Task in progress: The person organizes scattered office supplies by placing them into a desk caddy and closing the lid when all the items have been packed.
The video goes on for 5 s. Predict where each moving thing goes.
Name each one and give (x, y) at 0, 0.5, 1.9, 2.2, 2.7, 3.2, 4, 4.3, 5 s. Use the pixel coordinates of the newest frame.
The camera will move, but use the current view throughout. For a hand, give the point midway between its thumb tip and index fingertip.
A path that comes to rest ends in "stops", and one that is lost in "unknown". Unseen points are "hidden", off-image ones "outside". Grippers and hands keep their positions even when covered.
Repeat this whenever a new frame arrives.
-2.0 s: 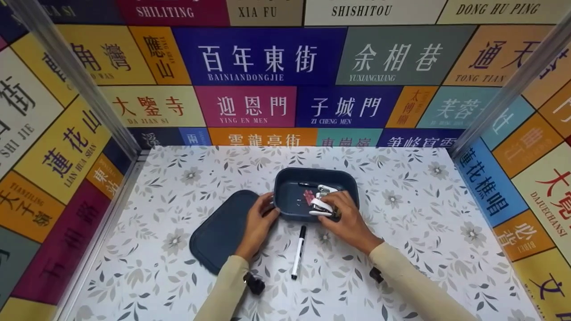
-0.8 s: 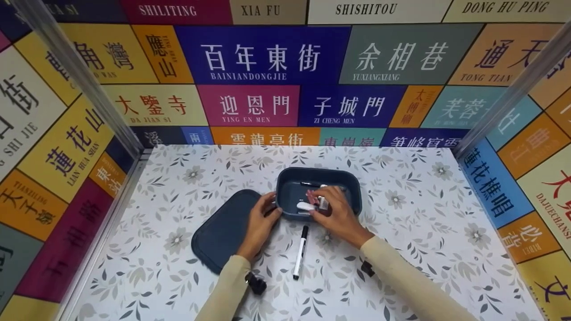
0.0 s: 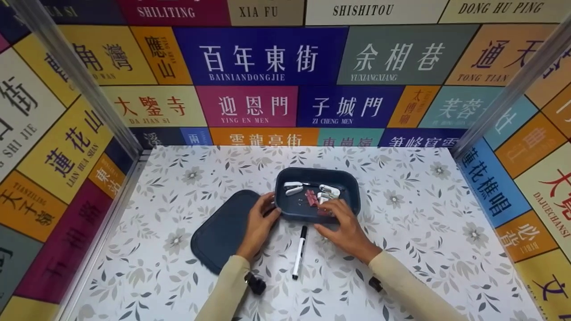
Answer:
right hand: (321, 212) (324, 223) (311, 240) (309, 243) (309, 245) (310, 249) (315, 249) (317, 248) (319, 244)

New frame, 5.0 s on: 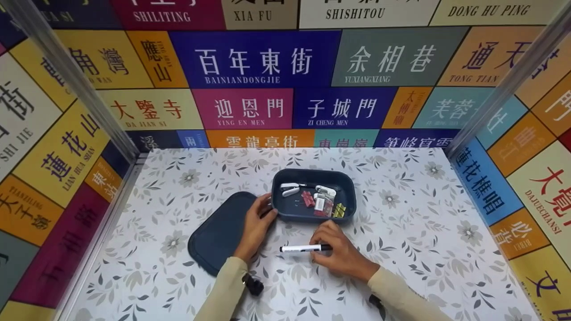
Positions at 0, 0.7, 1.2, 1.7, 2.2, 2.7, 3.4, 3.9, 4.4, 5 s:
white marker with black cap: (305, 248) (306, 242) (308, 236) (310, 232) (311, 225) (313, 220) (312, 213) (311, 210) (309, 207) (300, 214)
right hand: (316, 244) (316, 240) (319, 233) (319, 229) (322, 223) (323, 218) (323, 210) (321, 207) stops

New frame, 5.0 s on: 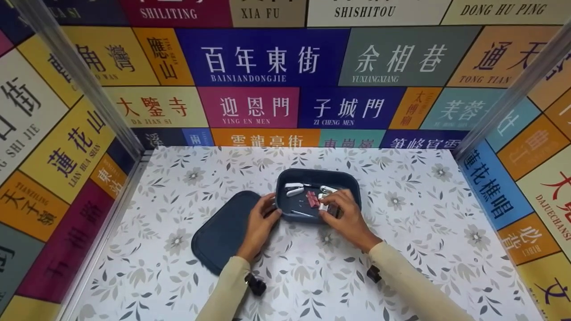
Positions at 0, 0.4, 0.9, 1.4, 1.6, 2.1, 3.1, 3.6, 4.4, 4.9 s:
left hand: (284, 198) (284, 198) (285, 198) (284, 198) (284, 198) (278, 202) (251, 213) (235, 217) (213, 223) (211, 225)
right hand: (326, 203) (335, 208) (337, 212) (337, 217) (335, 223) (326, 229) (306, 240) (299, 235) (286, 239) (278, 244)

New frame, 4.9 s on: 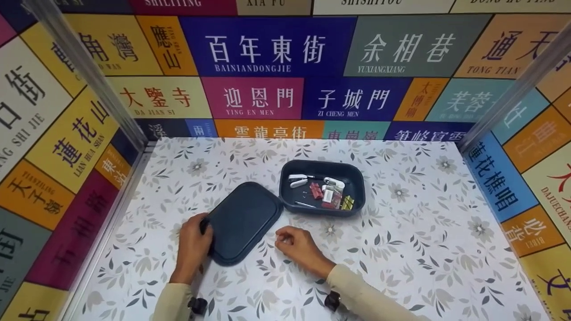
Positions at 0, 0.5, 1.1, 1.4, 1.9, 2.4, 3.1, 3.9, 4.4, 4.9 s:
dark blue plastic lid: (242, 223) (243, 223) (242, 226) (240, 226) (237, 226) (243, 220) (265, 217) (287, 212) (299, 210) (308, 208)
left hand: (215, 215) (219, 213) (215, 215) (212, 218) (209, 223) (216, 220) (238, 217) (259, 211) (270, 209) (279, 208)
right hand: (282, 235) (274, 241) (270, 241) (268, 236) (271, 226) (279, 219) (303, 215) (324, 212) (336, 212) (345, 211)

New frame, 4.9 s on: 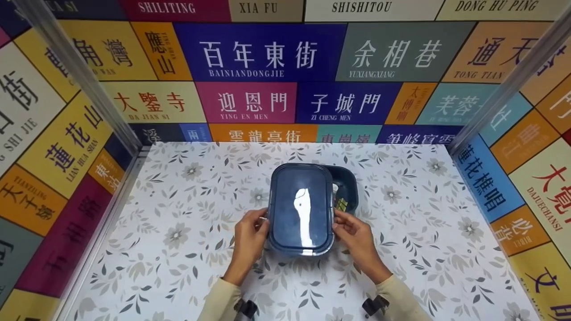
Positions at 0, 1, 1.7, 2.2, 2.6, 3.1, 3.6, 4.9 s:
dark blue plastic lid: (301, 210) (304, 206) (313, 199) (323, 193) (326, 193) (322, 195) (317, 193) (318, 204)
left hand: (274, 210) (277, 205) (287, 206) (300, 209) (313, 208) (329, 196) (321, 185) (306, 197)
right hand: (338, 213) (341, 219) (349, 218) (357, 211) (353, 211) (343, 216) (332, 223) (345, 214)

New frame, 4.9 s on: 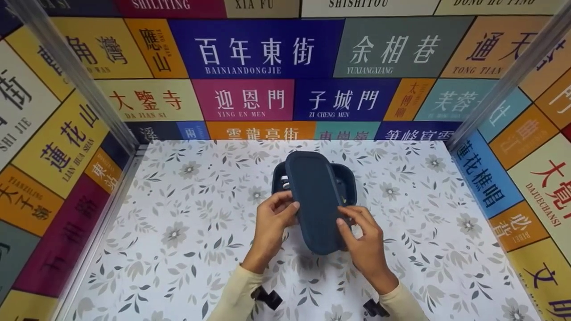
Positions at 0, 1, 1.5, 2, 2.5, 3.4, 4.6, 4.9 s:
dark blue plastic lid: (316, 202) (317, 202) (322, 207) (321, 203) (319, 200) (317, 196) (317, 189) (317, 189)
left hand: (304, 195) (295, 197) (298, 199) (298, 204) (304, 210) (308, 214) (319, 210) (319, 208)
right hand: (344, 211) (356, 209) (358, 205) (357, 191) (354, 181) (345, 170) (335, 161) (334, 160)

